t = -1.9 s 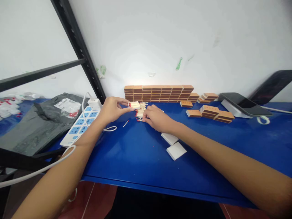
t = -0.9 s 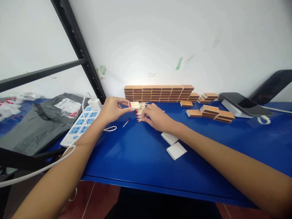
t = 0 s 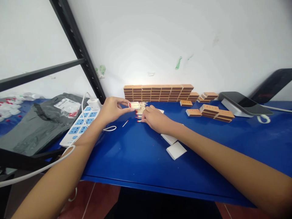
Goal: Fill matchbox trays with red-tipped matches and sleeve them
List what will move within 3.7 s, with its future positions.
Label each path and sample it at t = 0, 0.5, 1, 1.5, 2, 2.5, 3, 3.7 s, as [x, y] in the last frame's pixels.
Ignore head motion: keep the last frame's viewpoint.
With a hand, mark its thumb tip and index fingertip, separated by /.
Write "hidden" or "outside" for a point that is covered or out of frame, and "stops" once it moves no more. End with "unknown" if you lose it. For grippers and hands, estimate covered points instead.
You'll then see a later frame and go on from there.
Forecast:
white matchbox tray: [135, 106] [137, 109] [139, 113] [140, 110] [143, 112] [143, 113] [144, 112] [148, 113]
orange matchbox sleeve: [186, 103] [186, 103] [186, 103] [186, 103] [186, 103] [185, 102] [183, 101] [161, 113]
bunch of red-tipped matches: [141, 116] [139, 106] [139, 110] hidden hidden hidden hidden hidden
left hand: [135, 109]/[130, 105] [137, 114]/[133, 107] [141, 118]/[138, 111] [139, 115]/[136, 109] [142, 116]/[140, 111] [142, 118]/[139, 112] [143, 117]/[140, 111] [147, 119]/[143, 111]
right hand: [141, 119]/[143, 121] [143, 110]/[142, 112] [142, 111]/[143, 112] [151, 106]/[155, 109] [195, 116]/[189, 109] [187, 102]/[187, 101] [182, 106]/[182, 102] [161, 119]/[159, 112]

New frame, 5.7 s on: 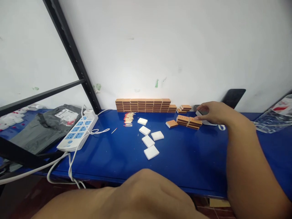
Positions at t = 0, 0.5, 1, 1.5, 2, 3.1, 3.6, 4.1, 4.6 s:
white matchbox tray: [157, 136] [157, 136] [157, 136] [157, 136] [140, 128] [126, 133] [125, 134] [126, 133] [126, 132]
right hand: [195, 117]/[196, 111] [177, 109]/[177, 109] [180, 110]/[177, 111] [165, 136]/[157, 129] [139, 132]/[141, 128] [135, 126]/[138, 128] [133, 130]/[135, 128] [136, 128]/[137, 130] [132, 126]/[135, 129]

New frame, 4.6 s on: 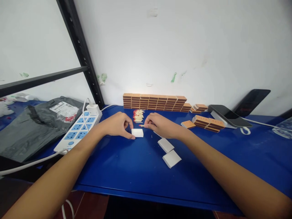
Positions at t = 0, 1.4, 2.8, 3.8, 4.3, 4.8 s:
white matchbox tray: [137, 133] [137, 126] [133, 116] [133, 116] [132, 113] [133, 116]
left hand: [135, 140]/[131, 132] [133, 132]/[131, 125] [129, 121]/[127, 116] [129, 122]/[127, 116] [128, 119]/[126, 113] [129, 121]/[127, 116]
right hand: [144, 125]/[147, 129] [147, 126]/[146, 126] [143, 129]/[145, 131] [139, 128]/[140, 129] [142, 123]/[139, 124] [142, 125]/[144, 128]

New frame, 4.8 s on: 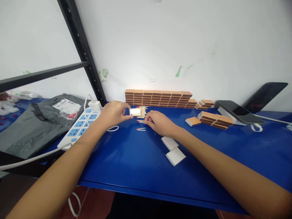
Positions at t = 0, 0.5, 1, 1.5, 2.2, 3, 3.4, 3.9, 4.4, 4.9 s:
white matchbox tray: [135, 112] [135, 113] [138, 114] [140, 119] [135, 114] [135, 116] [141, 120] [142, 123] [138, 126] [137, 126]
bunch of red-tipped matches: [141, 129] [140, 129] [139, 130] [141, 118] hidden hidden hidden hidden hidden hidden
left hand: [131, 117]/[129, 112] [131, 118]/[130, 112] [133, 119]/[132, 113] [137, 124]/[135, 118] [131, 120]/[130, 114] [132, 121]/[129, 115] [140, 126]/[138, 119] [140, 129]/[138, 122] [135, 132]/[132, 127] [135, 132]/[132, 127]
right hand: [145, 121]/[147, 124] [141, 131]/[143, 129] [142, 129]/[143, 131] [144, 120]/[145, 121] [145, 118]/[145, 120] [146, 117]/[147, 119] [144, 119]/[145, 119] [144, 122]/[145, 123] [144, 118]/[142, 119] [143, 118]/[141, 117]

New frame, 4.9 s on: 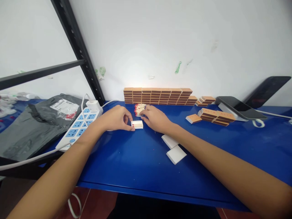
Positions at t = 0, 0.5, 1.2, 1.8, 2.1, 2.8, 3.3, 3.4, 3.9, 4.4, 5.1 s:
white matchbox tray: [137, 125] [137, 125] [137, 126] [138, 129] [138, 127] [137, 117] [139, 118] stops
bunch of red-tipped matches: hidden hidden [141, 119] [141, 121] [141, 121] [148, 111] [147, 112] [147, 111] [146, 113] [145, 114] [145, 115]
left hand: [135, 131]/[132, 126] [134, 130]/[131, 126] [134, 131]/[132, 127] [135, 135]/[133, 129] [135, 133]/[132, 127] [134, 123]/[131, 117] [136, 123]/[133, 117] stops
right hand: [142, 117]/[140, 116] [143, 116]/[141, 116] [143, 119]/[145, 120] [144, 122]/[144, 122] [144, 122]/[146, 123] [152, 111]/[152, 113] [151, 111]/[152, 113] [151, 111]/[152, 112] [150, 112]/[152, 114] [149, 114]/[150, 115] [148, 115]/[150, 116]

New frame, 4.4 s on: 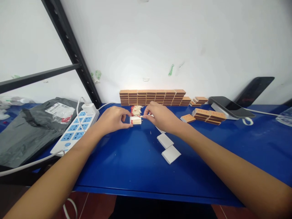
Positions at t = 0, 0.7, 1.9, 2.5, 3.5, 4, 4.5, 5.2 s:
white matchbox tray: [136, 120] [136, 120] [137, 121] [137, 121] [136, 122] [132, 130] [133, 129] [133, 127]
bunch of red-tipped matches: [141, 116] [141, 117] [140, 118] [140, 118] [137, 122] hidden hidden hidden
left hand: [131, 125]/[131, 119] [133, 126]/[130, 121] [134, 126]/[132, 119] [133, 127]/[131, 120] [133, 127]/[130, 122] [127, 133]/[126, 129] [128, 133]/[127, 129] [129, 132]/[128, 128]
right hand: [144, 116]/[146, 117] [144, 117]/[146, 118] [144, 117]/[146, 119] [144, 118]/[145, 119] [139, 120]/[141, 121] [138, 121]/[140, 122] [135, 120]/[134, 119] [138, 120]/[139, 122]

